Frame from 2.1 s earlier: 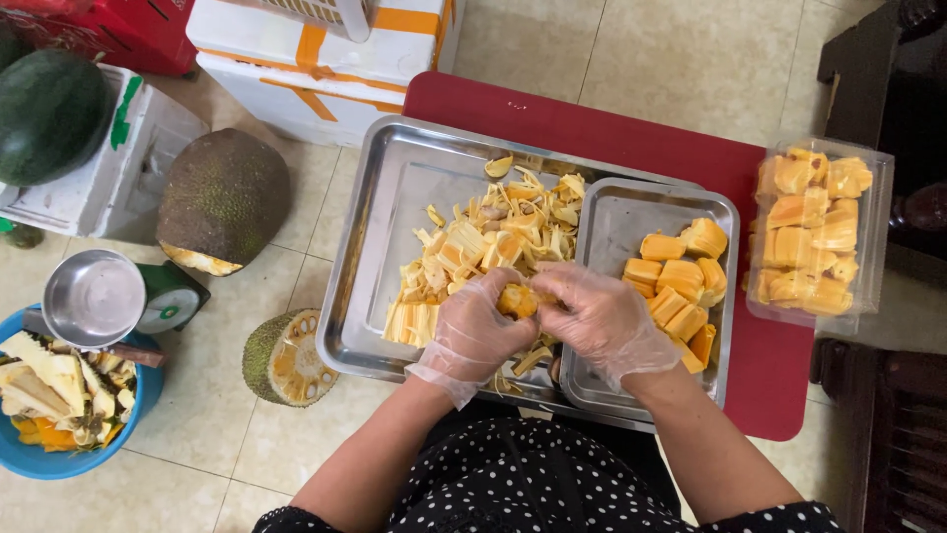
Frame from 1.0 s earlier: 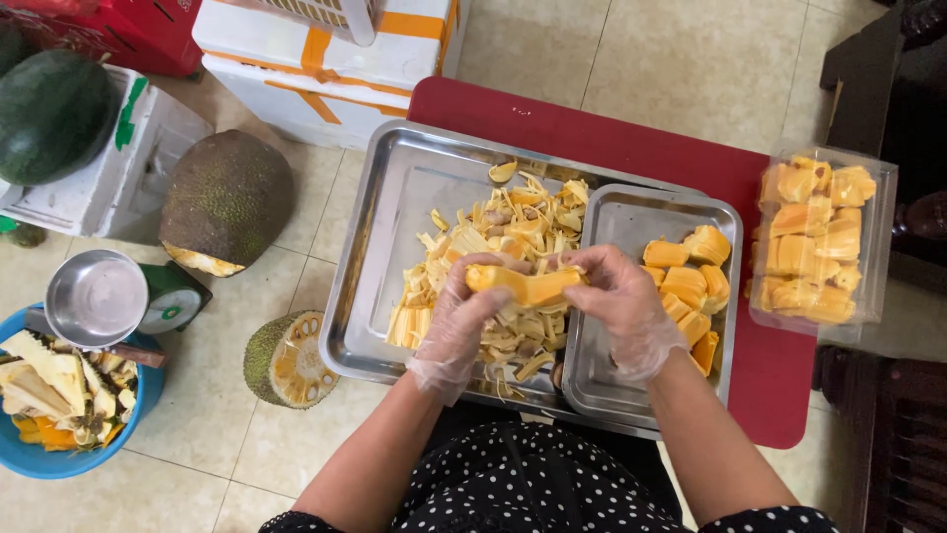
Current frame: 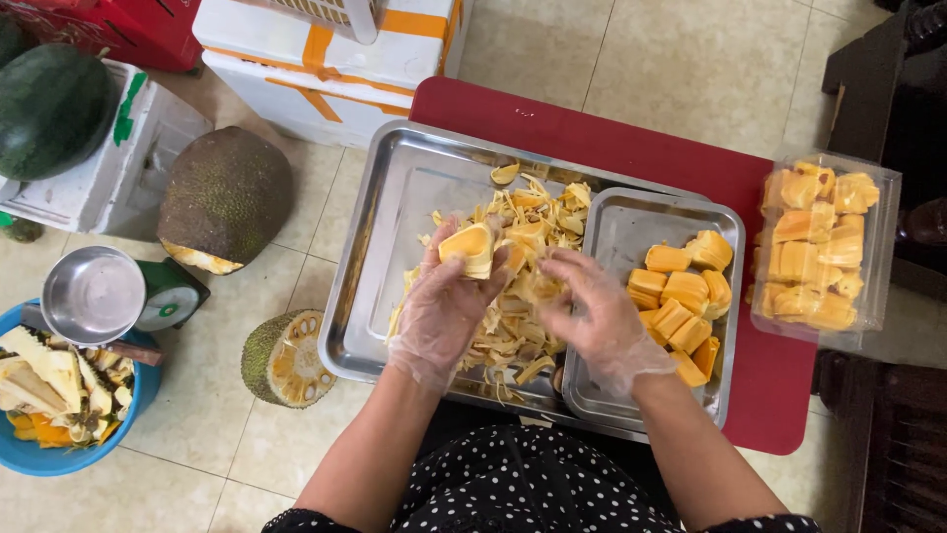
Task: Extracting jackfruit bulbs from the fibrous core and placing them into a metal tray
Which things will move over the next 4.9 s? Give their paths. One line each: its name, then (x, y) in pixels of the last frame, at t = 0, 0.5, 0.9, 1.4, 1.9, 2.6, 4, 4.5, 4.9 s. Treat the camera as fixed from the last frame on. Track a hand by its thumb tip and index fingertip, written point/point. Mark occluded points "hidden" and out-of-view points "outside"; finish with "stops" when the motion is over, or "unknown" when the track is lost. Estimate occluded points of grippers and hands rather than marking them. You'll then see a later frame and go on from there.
yellow jackfruit bulb: (468, 249) (473, 245) (497, 254) (493, 272) (504, 280) (506, 295) (502, 276) (492, 289) (497, 284)
left hand: (460, 256)/(457, 221) (473, 257)/(460, 219) (513, 312)/(471, 203) (517, 304)/(452, 218) (524, 306)/(453, 218) (524, 313)/(486, 219) (529, 306)/(456, 216) (496, 315)/(467, 219) (501, 313)/(461, 220)
right hand: (538, 313)/(541, 270) (518, 278)/(522, 274) (528, 263)/(527, 243) (535, 270)/(531, 262) (536, 276)/(537, 278) (527, 292)/(534, 300) (560, 275)/(564, 280) (575, 258)/(575, 260) (545, 285)/(536, 261)

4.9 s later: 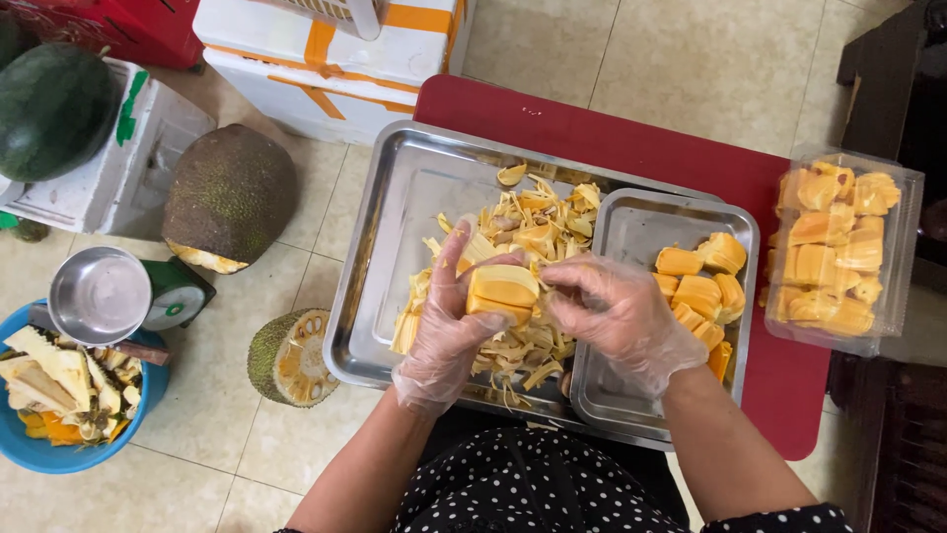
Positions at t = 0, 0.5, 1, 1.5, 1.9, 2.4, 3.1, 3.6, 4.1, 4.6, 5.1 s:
yellow jackfruit bulb: (503, 293) (510, 300) (511, 302) (516, 306) (520, 304) (531, 313) (534, 321) (531, 317) (499, 287) (515, 290) (512, 278)
left hand: (507, 324)/(465, 226) (518, 332)/(471, 232) (515, 336)/(474, 232) (525, 345)/(476, 233) (531, 341)/(480, 229) (545, 355)/(498, 234) (531, 354)/(519, 245) (540, 348)/(511, 241) (504, 317)/(461, 209) (535, 326)/(472, 208) (526, 307)/(504, 256)
right hand: (552, 294)/(543, 269) (551, 302)/(542, 281) (548, 304)/(546, 285) (551, 308)/(550, 291) (553, 306)/(554, 290) (575, 277)/(569, 273) (552, 299)/(554, 307) (551, 294)/(539, 288) (560, 286)/(561, 291) (550, 286)/(530, 266) (545, 284)/(550, 271)

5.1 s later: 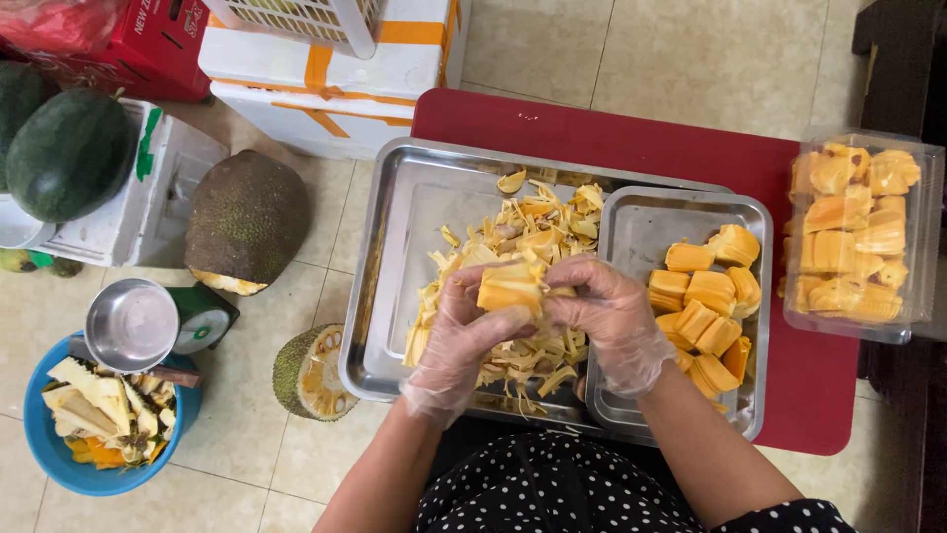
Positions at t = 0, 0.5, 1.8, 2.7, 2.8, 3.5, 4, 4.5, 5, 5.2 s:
yellow jackfruit bulb: (511, 290) (512, 305) (507, 302) (509, 308) (510, 308) (518, 314) (520, 311) (527, 321) (512, 321) (513, 315)
left hand: (524, 320)/(501, 268) (527, 333)/(507, 283) (520, 325)/(505, 281) (507, 330)/(498, 268) (512, 331)/(502, 268) (518, 335)/(517, 274) (522, 317)/(525, 274) (541, 344)/(535, 282) (534, 356)/(522, 292) (540, 352)/(517, 291)
right hand: (545, 293)/(549, 280) (558, 289)/(552, 280) (582, 278)/(577, 285) (537, 299)/(530, 274) (541, 305)/(535, 279) (555, 299)/(541, 294) (552, 310)/(545, 295) (561, 289)/(566, 305) (561, 272)/(575, 284) (548, 302)/(546, 296)

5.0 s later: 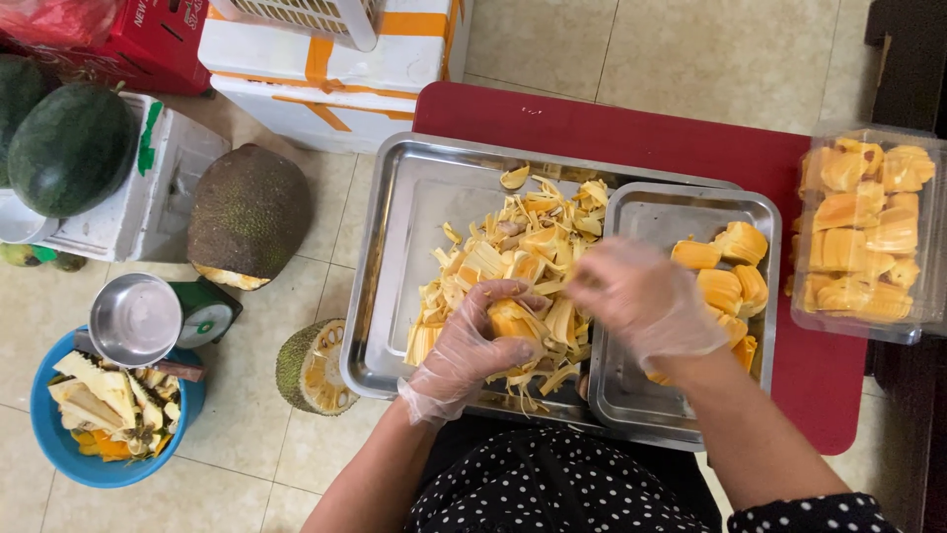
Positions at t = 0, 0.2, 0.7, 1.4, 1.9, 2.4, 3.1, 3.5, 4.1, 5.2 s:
yellow jackfruit bulb: (513, 321) (515, 314) (513, 316) (504, 301) (503, 296) (502, 296) (504, 304) (503, 307) (500, 308) (507, 316)
left hand: (536, 357)/(524, 291) (542, 353)/(520, 290) (540, 341)/(518, 292) (532, 323)/(493, 282) (533, 328)/(484, 252) (539, 329)/(462, 237) (506, 345)/(476, 256) (484, 300)/(505, 273) (482, 297)/(506, 275) (499, 288)/(514, 288)
right hand: (565, 271)/(578, 283) (550, 301)/(549, 295) (525, 303)/(543, 315) (570, 280)/(572, 282) (536, 290)/(534, 294) (547, 299)/(549, 306) (550, 282)/(546, 280) (530, 300)/(532, 293) (522, 308)/(520, 300) (532, 305)/(527, 291)

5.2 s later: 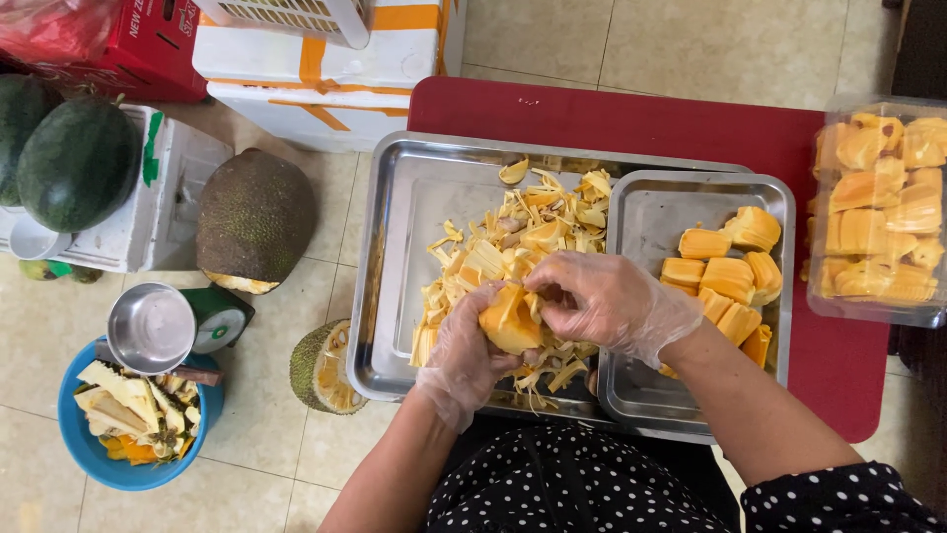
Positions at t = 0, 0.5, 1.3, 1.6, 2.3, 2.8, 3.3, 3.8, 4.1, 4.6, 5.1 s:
yellow jackfruit bulb: (511, 318) (510, 317) (493, 308) (521, 302) (520, 318) (513, 311) (508, 306) (495, 317) (492, 304) (481, 292) (482, 288)
left hand: (501, 291)/(517, 289) (503, 289)/(518, 284) (483, 290)/(498, 284) (501, 293)/(506, 270) (501, 312)/(505, 279) (510, 314)/(500, 280) (510, 312)/(492, 276) (477, 323)/(479, 281) (486, 309)/(472, 274) (473, 301)/(457, 266) (479, 297)/(457, 267)
right hand: (535, 307)/(530, 293) (537, 301)/(531, 298) (547, 289)/(548, 277) (527, 328)/(540, 278) (544, 331)/(551, 317) (543, 320)/(558, 330) (540, 307)/(557, 325) (573, 269)/(590, 277) (528, 317)/(535, 322) (530, 304)/(548, 312) (499, 337)/(520, 287)

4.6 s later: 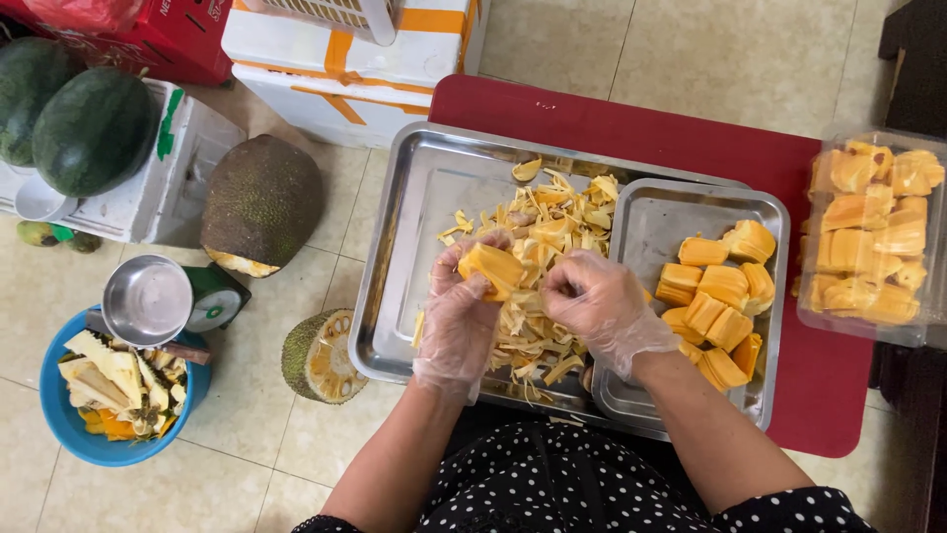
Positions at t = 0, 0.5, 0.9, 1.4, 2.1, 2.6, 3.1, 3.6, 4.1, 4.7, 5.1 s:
yellow jackfruit bulb: (491, 271) (492, 268) (480, 271) (460, 274) (480, 273) (478, 275) (496, 277) (498, 265) (499, 267) (537, 276) (709, 211)
left hand: (484, 277)/(470, 245) (489, 275)/(469, 247) (459, 271)/(466, 244) (443, 269)/(462, 239) (465, 274)/(462, 252) (455, 275)/(458, 249) (483, 272)/(481, 246) (485, 263)/(479, 240) (487, 266)/(481, 239) (508, 286)/(489, 228) (488, 269)/(500, 244)
right hand: (536, 289)/(552, 297) (507, 310)/(531, 265) (541, 275)/(545, 271) (511, 290)/(513, 278) (581, 317)/(566, 264) (555, 307)/(543, 252) (589, 308)/(571, 254) (594, 313)/(571, 260) (550, 320)/(559, 281) (529, 316)/(549, 279) (701, 237)/(732, 213)

